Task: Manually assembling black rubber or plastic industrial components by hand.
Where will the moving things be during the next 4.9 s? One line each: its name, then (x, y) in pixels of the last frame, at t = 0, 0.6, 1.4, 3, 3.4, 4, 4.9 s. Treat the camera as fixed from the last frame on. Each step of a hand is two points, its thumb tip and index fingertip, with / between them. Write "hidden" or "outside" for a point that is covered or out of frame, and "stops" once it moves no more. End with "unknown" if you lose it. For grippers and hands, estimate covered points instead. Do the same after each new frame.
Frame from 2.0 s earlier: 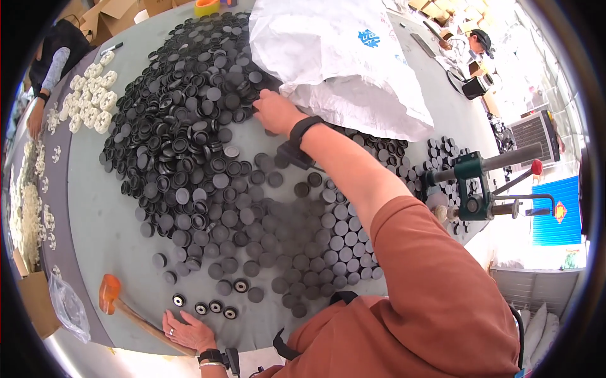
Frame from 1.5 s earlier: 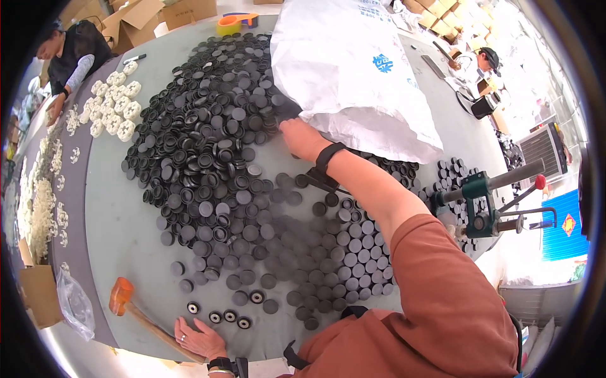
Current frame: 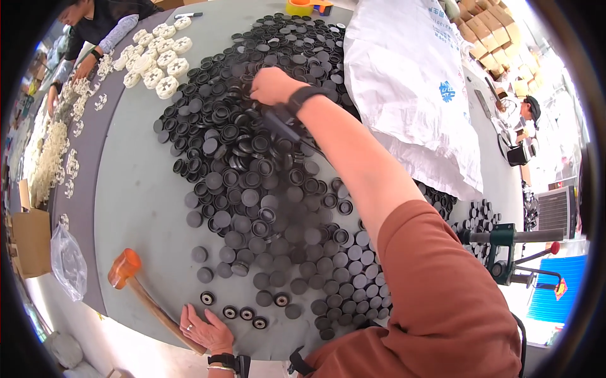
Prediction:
black round cap: hidden (245, 286) (231, 303) (224, 310) stops
right hand: (257, 95)/(260, 93) (247, 287)/(246, 279) (232, 305)/(235, 290) (205, 294)/(210, 284) (206, 292)/(212, 282) (238, 299)/(235, 290) (265, 327)/(250, 313)

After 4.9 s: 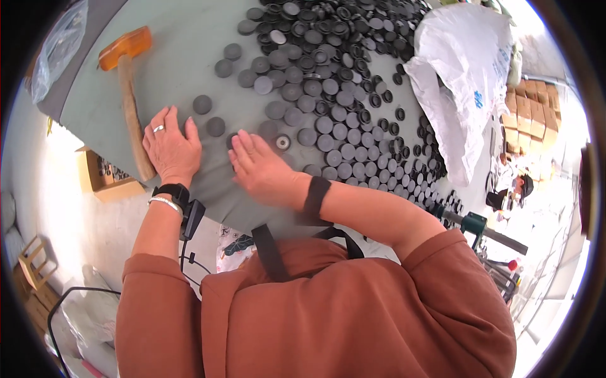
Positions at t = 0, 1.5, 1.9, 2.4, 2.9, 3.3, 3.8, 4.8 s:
white woven sack: (459, 83) (460, 89) (447, 97) (437, 102) (453, 107) stops
black round cap: hidden hidden hidden hidden hidden (394, 121) (377, 113) (275, 139)
left hand: (189, 121)/(174, 107) (171, 119)/(154, 110) (170, 125)/(152, 116) (163, 127)/(144, 117) (173, 123)/(154, 113) (174, 122)/(155, 111) (182, 122)/(164, 110) (186, 121)/(169, 107)
right hand: (238, 179)/(233, 152) (488, 109)/(491, 112) (449, 106)/(450, 107) (420, 90)/(417, 88) (436, 101)/(429, 103) (400, 116)/(400, 113) (373, 119)/(380, 110) (279, 173)/(285, 162)

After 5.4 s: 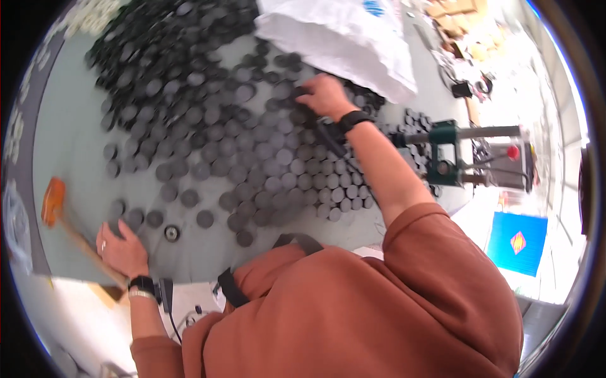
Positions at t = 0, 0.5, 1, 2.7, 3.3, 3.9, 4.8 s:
black round cap: (298, 94) (171, 231) stops
left hand: (119, 221)/(104, 222) (122, 218)/(107, 217) (123, 220)/(107, 218) (153, 30)/(141, 26) (117, 119)/(104, 110) (116, 118)/(105, 105) (114, 87)/(94, 78)
right hand: (299, 100)/(305, 91) (189, 231)/(173, 226) (194, 239)/(175, 227) (188, 29)/(195, 22) (174, 110)/(180, 109) (232, 51)/(217, 58) (152, 116)/(159, 97)

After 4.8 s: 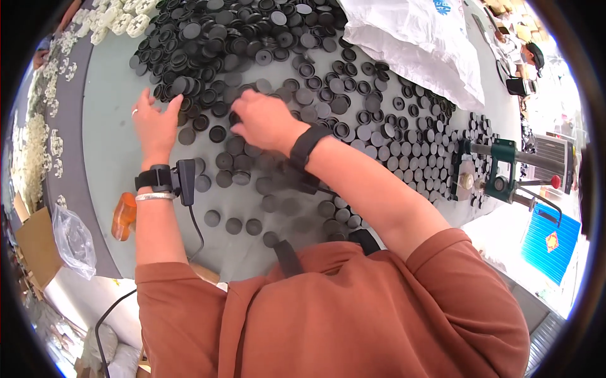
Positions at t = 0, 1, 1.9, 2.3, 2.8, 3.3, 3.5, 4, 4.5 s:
black round cap: hidden hidden hidden hidden hidden (270, 120) (278, 110) hidden hidden
black round cap: hidden hidden hidden hidden hidden (204, 123) (204, 122) (185, 137) hidden
left hand: (180, 99)/(149, 90) (201, 105)/(177, 83) (290, 104)/(284, 82) (290, 151)/(292, 135) (235, 80)/(223, 72) (197, 138)/(191, 132) (209, 136)/(203, 127) (189, 152)/(182, 143) (212, 134)/(190, 107)
right hand: (236, 129)/(240, 108) (307, 132)/(315, 114) (337, 110)/(345, 96) (307, 128)/(314, 119) (281, 129)/(281, 117) (283, 115)/(281, 113) (276, 125)/(282, 105) (262, 90)/(265, 76) (251, 107)/(260, 88)

